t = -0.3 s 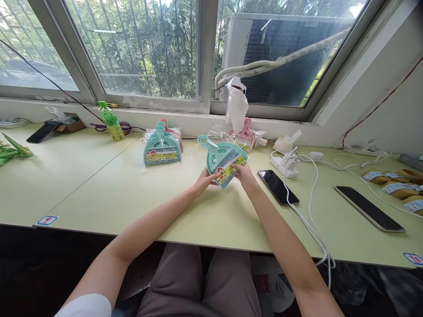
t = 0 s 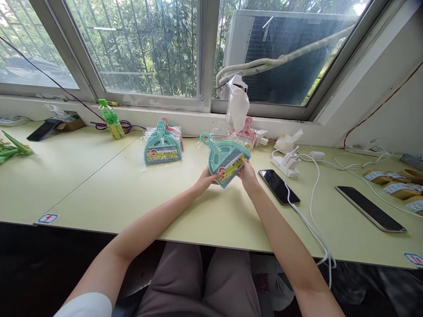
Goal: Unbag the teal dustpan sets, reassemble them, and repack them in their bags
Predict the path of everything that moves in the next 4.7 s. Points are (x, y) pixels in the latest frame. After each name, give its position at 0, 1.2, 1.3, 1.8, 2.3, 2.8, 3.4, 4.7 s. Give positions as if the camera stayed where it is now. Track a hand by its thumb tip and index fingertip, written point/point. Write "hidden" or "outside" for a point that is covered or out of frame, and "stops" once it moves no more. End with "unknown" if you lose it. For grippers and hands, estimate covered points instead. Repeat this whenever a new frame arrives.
teal dustpan and brush set in clear bag: (226, 160) (224, 157) (225, 156) (222, 155) (228, 152) (223, 154) (226, 154) (217, 160)
left hand: (224, 173)/(223, 167) (226, 174)/(229, 169) (227, 174)/(231, 170) (217, 163)/(213, 159) (223, 167)/(221, 164) (220, 165)/(214, 159) (226, 170)/(219, 164) (208, 167)/(209, 164)
right hand: (240, 157)/(239, 158) (233, 162)/(238, 156) (233, 161)/(238, 156) (229, 163)/(235, 157) (234, 161)/(241, 154) (231, 164)/(237, 155) (233, 160)/(239, 155) (237, 161)/(235, 163)

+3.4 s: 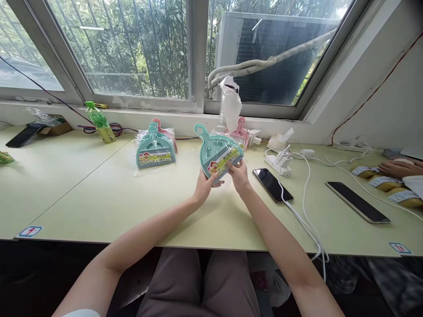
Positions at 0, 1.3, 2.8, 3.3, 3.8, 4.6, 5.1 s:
teal dustpan and brush set in clear bag: (219, 155) (211, 161) (213, 161) (214, 157) (206, 159) (191, 165) (153, 153)
left hand: (220, 172)/(213, 166) (202, 169)/(204, 166) (205, 170)/(198, 158) unknown
right hand: (227, 161)/(233, 156) (231, 162)/(229, 164) (228, 167)/(229, 163) (229, 166)/(231, 162) (214, 172)/(216, 170) (205, 175)/(204, 173) (168, 160)/(172, 163)

